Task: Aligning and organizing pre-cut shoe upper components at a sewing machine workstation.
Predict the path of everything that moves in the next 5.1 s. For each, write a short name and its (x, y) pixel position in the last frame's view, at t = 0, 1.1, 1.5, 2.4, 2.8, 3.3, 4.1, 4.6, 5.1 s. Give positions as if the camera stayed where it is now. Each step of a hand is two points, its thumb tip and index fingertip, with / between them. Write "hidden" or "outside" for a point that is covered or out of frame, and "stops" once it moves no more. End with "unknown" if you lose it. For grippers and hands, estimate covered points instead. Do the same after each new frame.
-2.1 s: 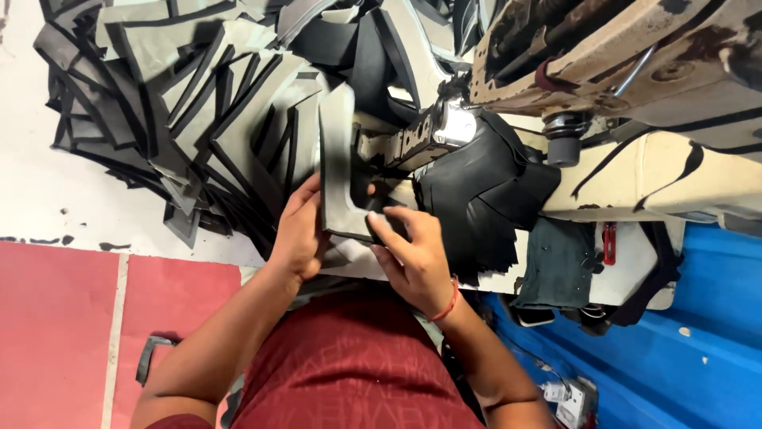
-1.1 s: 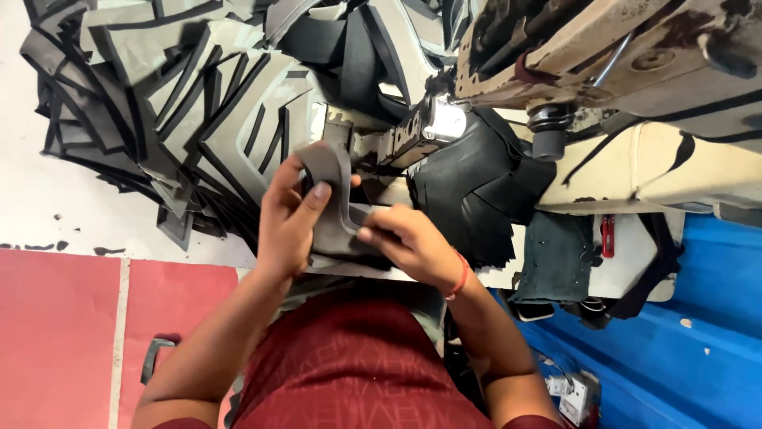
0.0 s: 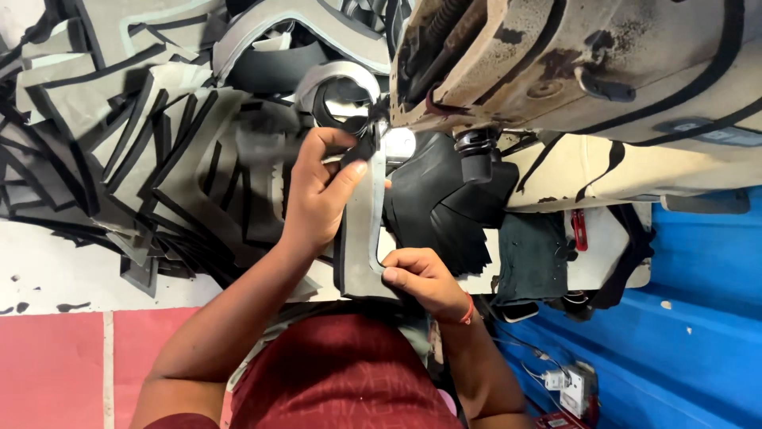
grey L-shaped shoe panel with black edge: (361, 232) (368, 169) (363, 133) (343, 74) stops
grey L-shaped shoe panel with black edge: hidden hidden hidden hidden hidden (258, 236) (317, 212) (308, 241) (357, 246)
left hand: (359, 168)/(354, 146) (355, 186)/(345, 187) (345, 161)/(340, 167) (343, 243)/(331, 220) (350, 231)/(344, 198) (368, 379)/(359, 358) (285, 228)/(307, 211) (291, 202)/(297, 177) (363, 178)/(362, 159)
right hand: (387, 275)/(384, 283) (385, 170)/(380, 176) (387, 165)/(377, 178) (393, 212)/(407, 192) (413, 219)/(407, 210) (297, 264)/(285, 239) (347, 275)/(335, 248) (343, 272)/(345, 277) (382, 281)/(379, 290)

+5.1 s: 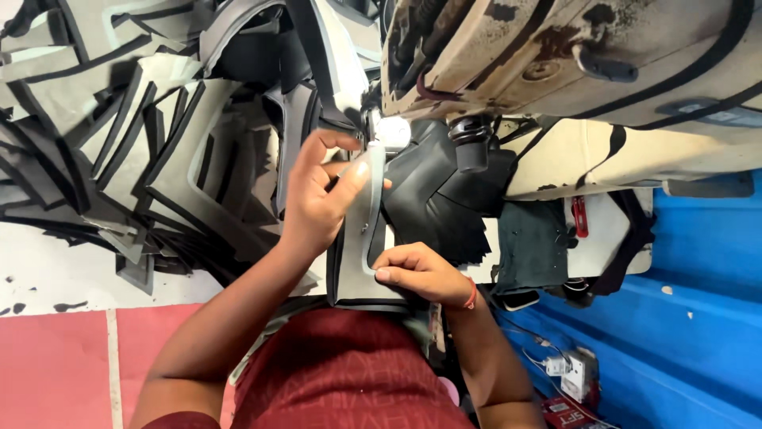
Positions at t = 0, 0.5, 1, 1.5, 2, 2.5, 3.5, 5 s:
grey L-shaped shoe panel with black edge: (355, 238) (360, 225) (365, 168) (371, 152) (355, 123) (348, 68) (322, 83) (322, 83)
black leather shoe piece: hidden hidden (368, 261) (368, 261) (368, 261) (362, 273) (326, 326) (276, 277)
left hand: (360, 169)/(358, 150) (357, 154)/(353, 133) (357, 193)/(353, 176) (353, 170)/(345, 171) (337, 144)/(335, 150) (336, 94)/(332, 99) (318, 356)/(328, 347) (271, 301)/(293, 279)
right hand: (381, 273)/(378, 282) (388, 259)/(382, 268) (409, 204)/(406, 212) (384, 157)/(379, 167) (375, 161)/(366, 168) (365, 266)/(367, 252) (255, 243)/(253, 212) (243, 258)/(233, 217)

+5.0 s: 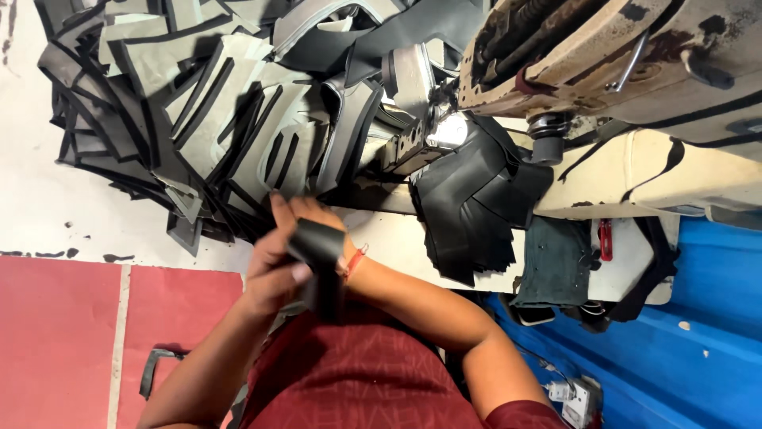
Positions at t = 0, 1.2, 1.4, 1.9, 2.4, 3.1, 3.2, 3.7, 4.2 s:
grey L-shaped shoe panel with black edge: (256, 179) (319, 223) (277, 222) (204, 273) (251, 232) (362, 206) (363, 206) (370, 208) (370, 199)
black leather shoe piece: (319, 256) (306, 188) (297, 206) hidden hidden (342, 201) (343, 201) (349, 206) (349, 202)
left hand: (308, 280)/(331, 262) (298, 211)/(306, 195) (280, 246)/(292, 222) (200, 294)/(216, 265) (247, 263)/(254, 237) (338, 221)/(359, 205) (341, 223)/(361, 207) (351, 234)/(374, 221) (355, 231)/(348, 181)
right hand: (278, 237)/(275, 195) (368, 248)/(352, 219) (342, 276)/(331, 249) (286, 312)/(267, 288) (321, 291)/(310, 266) (381, 273)/(380, 253) (385, 269)/(381, 251) (403, 269)/(390, 250) (388, 250)/(386, 242)

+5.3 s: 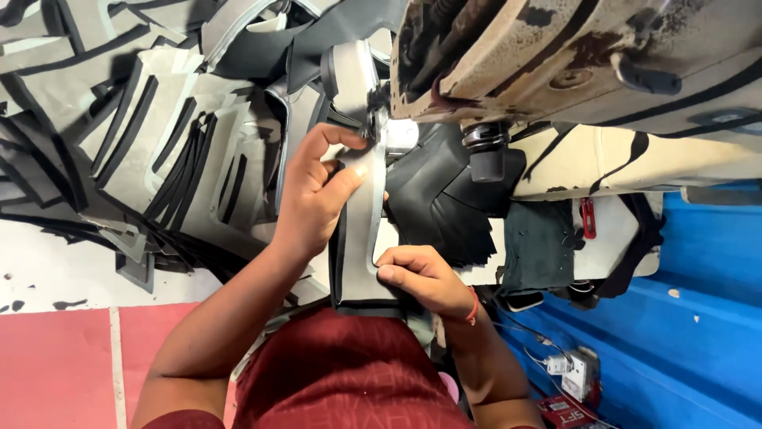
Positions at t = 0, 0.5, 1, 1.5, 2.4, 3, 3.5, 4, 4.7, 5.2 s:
grey L-shaped shoe panel with black edge: (360, 232) (362, 210) (367, 142) (363, 152) (348, 75) stops
grey L-shaped shoe panel with black edge: hidden hidden hidden hidden hidden (214, 222) (250, 230) (274, 220) (283, 201) (359, 237)
black leather shoe piece: (337, 244) (338, 167) (341, 129) (340, 152) hidden hidden hidden hidden hidden hidden
black leather shoe piece: hidden hidden hidden hidden (416, 185) (364, 342) (305, 267) (296, 216) (266, 215) (337, 255)
left hand: (360, 173)/(359, 146) (353, 185)/(359, 156) (367, 185)/(358, 170) (342, 190)/(337, 193) (330, 88)/(327, 100) (369, 363)/(370, 350) (300, 292)/(320, 278) (270, 211)/(290, 203) (282, 211)/(274, 175) (357, 182)/(359, 159)
right hand: (384, 272)/(381, 282) (393, 243)/(389, 255) (409, 176)/(410, 185) (381, 162)/(375, 175) (413, 190)/(424, 186) (247, 265)/(250, 232) (298, 241)/(287, 224) (333, 269)/(312, 247) (331, 248)/(335, 248) (380, 278)/(374, 283)

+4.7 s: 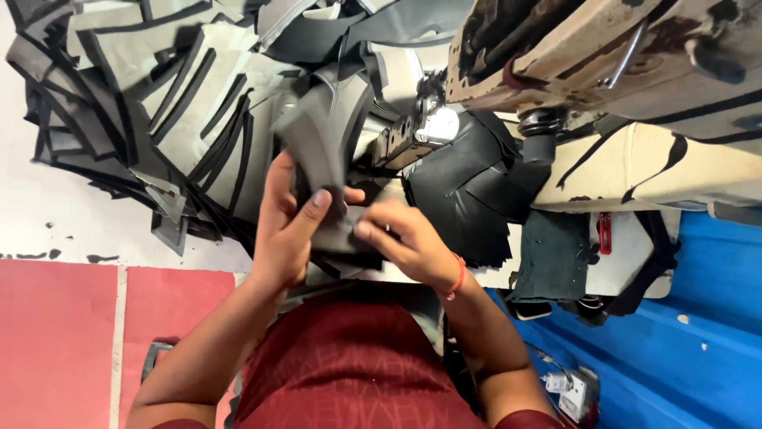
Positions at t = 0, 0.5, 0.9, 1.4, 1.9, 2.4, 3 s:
grey L-shaped shoe panel with black edge: (321, 179) (390, 222) (393, 216) (405, 171) (423, 100) (412, 118) (407, 52)
black leather shoe piece: (304, 191) (367, 237) (370, 225) (386, 143) (398, 97) (390, 109) hidden
left hand: (322, 187)/(318, 152) (400, 166)/(404, 144) (410, 144)/(407, 131) (397, 173)/(397, 148) (411, 149)/(399, 137) (383, 158)/(378, 159) (383, 90)/(381, 82)
right hand: (361, 231)/(363, 232) (402, 267)/(396, 272) (408, 262)/(401, 266) (435, 211)/(429, 219) (452, 146)/(444, 156) (429, 141)/(415, 153) (476, 190)/(459, 191)

